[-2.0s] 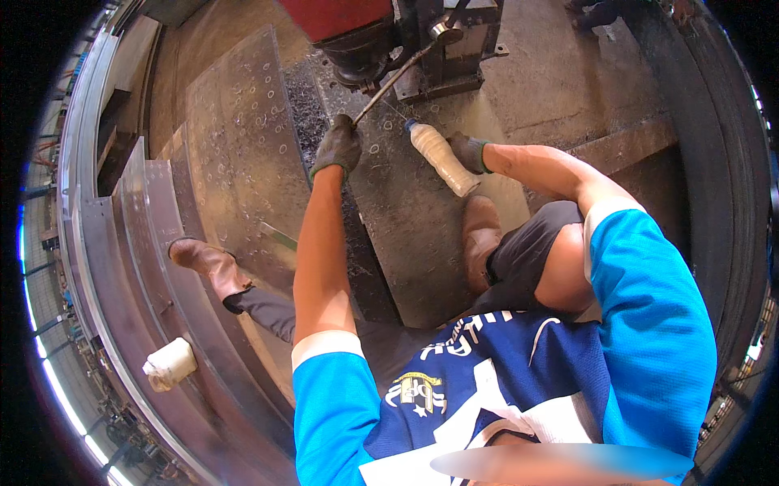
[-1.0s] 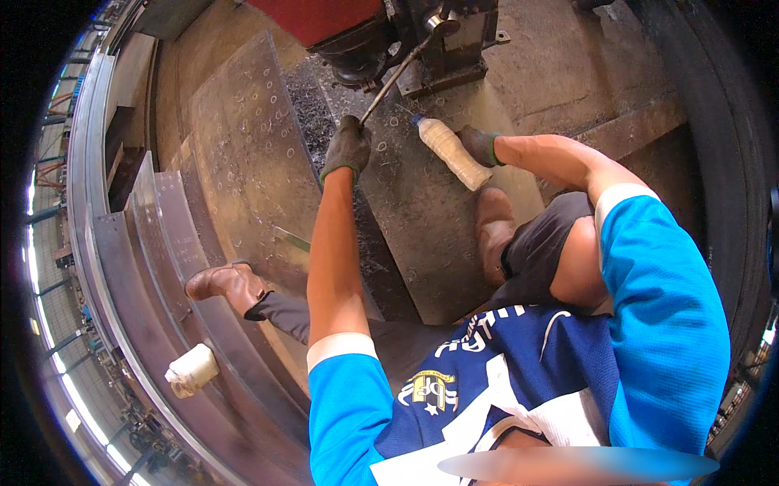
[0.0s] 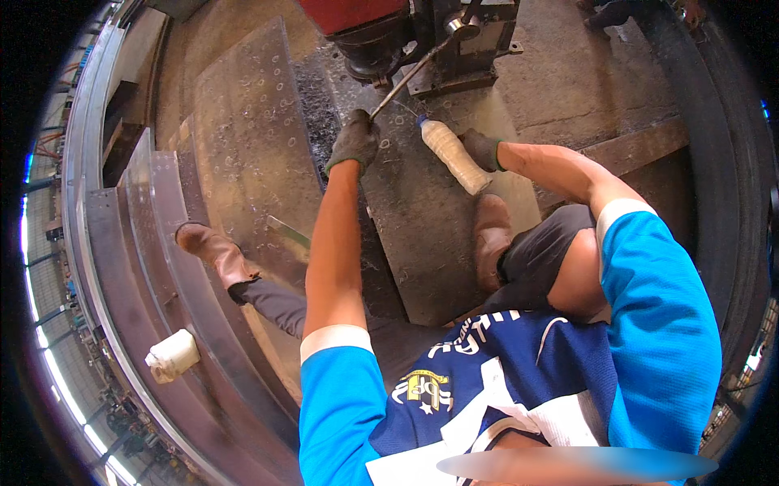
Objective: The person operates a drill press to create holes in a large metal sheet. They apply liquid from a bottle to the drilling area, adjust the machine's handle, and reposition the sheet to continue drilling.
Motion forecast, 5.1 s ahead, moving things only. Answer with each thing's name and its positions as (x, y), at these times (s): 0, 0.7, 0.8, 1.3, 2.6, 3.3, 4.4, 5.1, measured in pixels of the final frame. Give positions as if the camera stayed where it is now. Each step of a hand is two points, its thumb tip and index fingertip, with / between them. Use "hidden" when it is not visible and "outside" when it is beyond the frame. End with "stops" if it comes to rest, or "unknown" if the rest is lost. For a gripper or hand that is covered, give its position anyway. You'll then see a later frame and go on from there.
spoked metal drill feed handle: (453, 33) (432, 42) (435, 42) (434, 39) (476, 29) stops
left hand: (373, 127)/(364, 122) (367, 130)/(357, 121) (369, 131)/(360, 125) (368, 128)/(362, 116) (383, 126)/(376, 118) (385, 127)/(379, 118) (391, 124)/(379, 115) (394, 125)/(382, 116)

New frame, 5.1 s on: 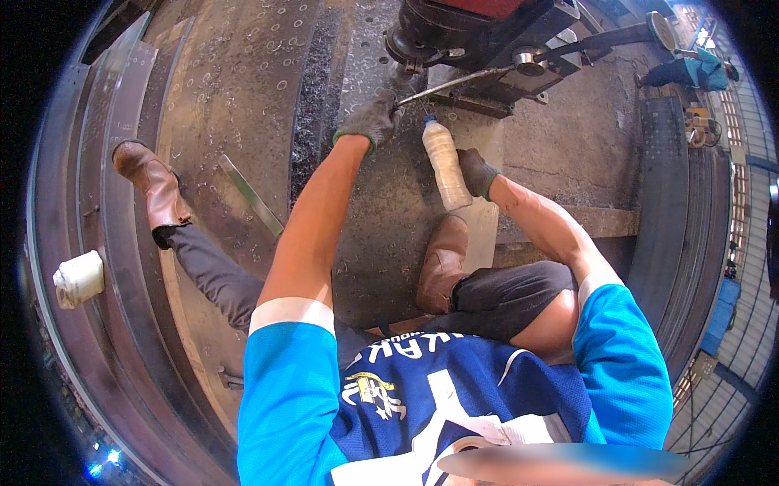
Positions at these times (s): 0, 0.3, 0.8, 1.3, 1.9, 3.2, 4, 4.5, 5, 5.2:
plastic bottle of milky coolant with blue cap: (446, 164) (445, 162) (444, 163) (441, 158) (443, 166) (440, 166) (428, 169) (451, 177) (453, 176) (456, 183)
spoked metal drill feed handle: (522, 63) (521, 63) (521, 63) (522, 62) (522, 66) (509, 72) (455, 48) (445, 26) (442, 19) (441, 19)
left hand: (398, 111)/(388, 98) (398, 113)/(389, 97) (402, 110)/(390, 97) (403, 114)/(392, 99) (404, 116)/(392, 106) (401, 112)/(398, 109) (380, 114)/(381, 106) (372, 111)/(365, 94) (376, 109)/(365, 88) (377, 114)/(373, 96)
right hand: (449, 153)/(436, 159) (444, 163)/(438, 161) (444, 157)/(435, 161) (446, 149)/(434, 154) (449, 154)/(434, 159) (440, 158)/(430, 157) (440, 169)/(431, 162) (457, 177)/(450, 168) (462, 176)/(455, 165) (465, 178)/(457, 167)

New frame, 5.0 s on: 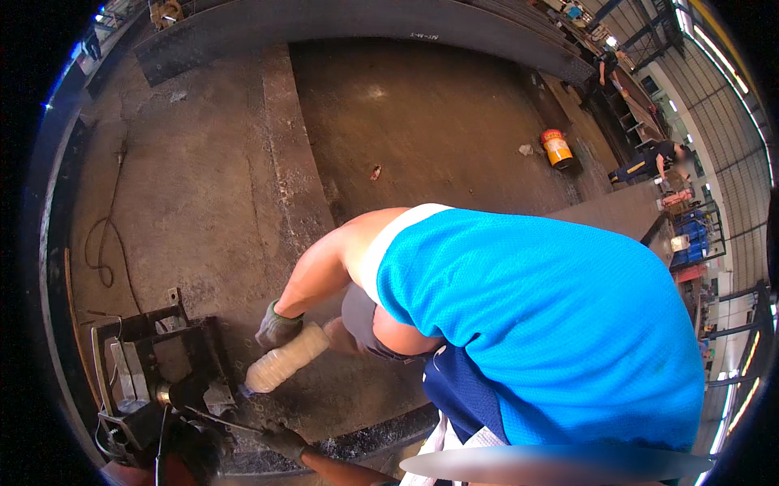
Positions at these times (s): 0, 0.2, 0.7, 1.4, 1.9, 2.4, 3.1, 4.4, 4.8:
plastic bottle of milky coolant with blue cap: (286, 358) (290, 358) (279, 350) (281, 347) (275, 336) (307, 326) hidden (303, 333) (303, 333)
spoked metal drill feed handle: (167, 399) (168, 400) (178, 363) (173, 348) (220, 457) (183, 398) (157, 332) (153, 342) (173, 353)
left hand: (265, 421)/(254, 430) (268, 418)/(256, 422) (263, 404)/(262, 412) (261, 398)/(260, 405) outside unknown
right hand: (282, 356)/(275, 355) (282, 358)/(276, 356) (272, 350)/(273, 348) (274, 348)/(272, 345) (261, 329)/(261, 336) (285, 314)/(283, 331) (192, 257)/(192, 252) (167, 245)/(159, 250) (200, 279)/(199, 283)

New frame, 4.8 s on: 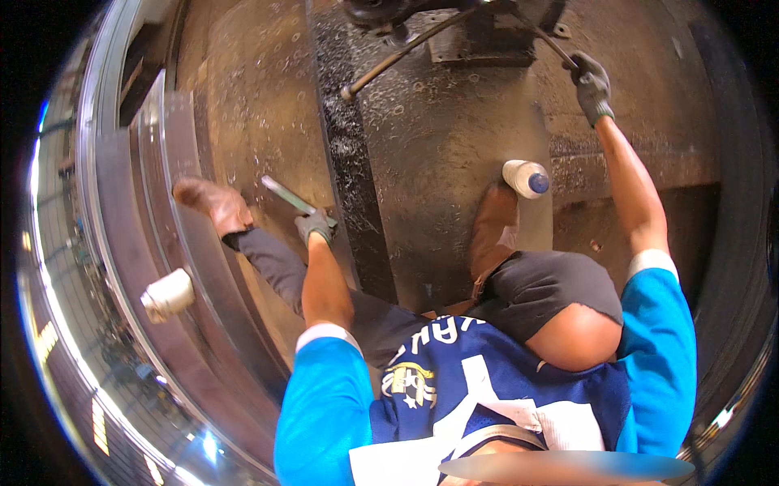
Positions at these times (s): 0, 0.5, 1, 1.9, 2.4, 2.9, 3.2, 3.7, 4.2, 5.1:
spoked metal drill feed handle: (487, 6) outside outside (492, 8) (526, 7) (533, 7) (534, 7) (523, 6) (498, 10) outside
flat green metal strip: (290, 197) (398, 68) (402, 75) (402, 120) (416, 103) (398, 91) (400, 89) (403, 84) (344, 124) (442, 195)
left hand: (316, 206)/(308, 213) (403, 104)/(393, 102) (409, 110)/(399, 102) (392, 159)/(390, 153) (402, 144)/(399, 132) (382, 112)/(379, 114) (369, 123)/(369, 123) (398, 97)/(402, 97) (370, 143)/(365, 146) outside
right hand: (573, 67)/(566, 63) (559, 68)/(552, 60) (561, 70)/(554, 64) (563, 66)/(559, 65) (568, 67)/(561, 69) (572, 68)/(563, 68) (569, 70)/(565, 67) (569, 68)/(561, 69) (566, 68)/(557, 65) (628, 67)/(626, 62)

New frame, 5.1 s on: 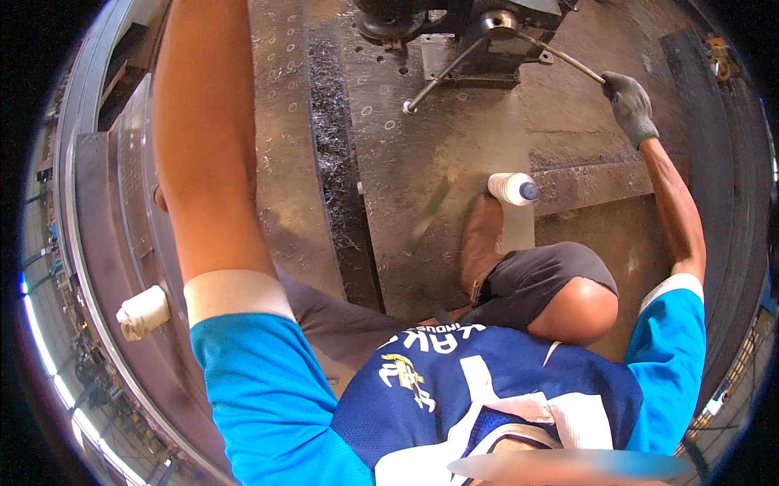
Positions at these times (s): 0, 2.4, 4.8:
spoked metal drill feed handle: (499, 24) (440, 84) hidden
right hand: (605, 86)/(604, 82) (583, 20)/(581, 13) (553, 59)/(552, 56)

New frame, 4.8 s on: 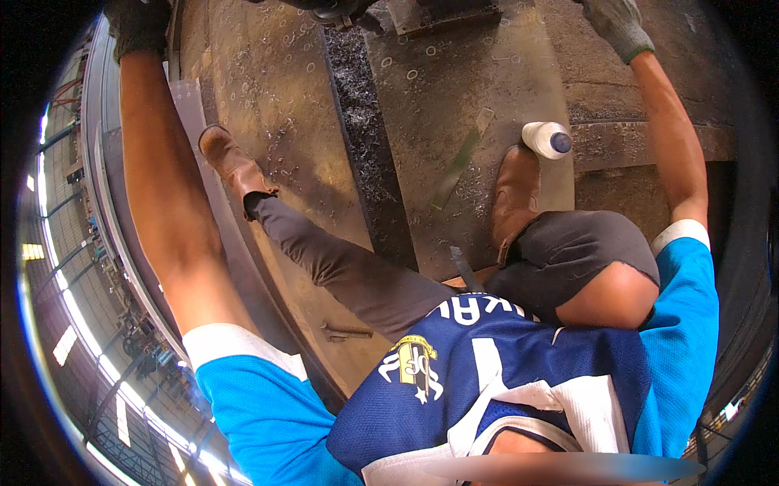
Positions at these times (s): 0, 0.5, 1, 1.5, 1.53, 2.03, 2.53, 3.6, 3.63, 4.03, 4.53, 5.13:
right hand: (581, 0)/outside (580, 2)/(582, 0) outside outside outside outside outside (507, 69)/(446, 39) (512, 69)/(453, 41) (530, 38)/(493, 12) outside (236, 83)/(234, 66)

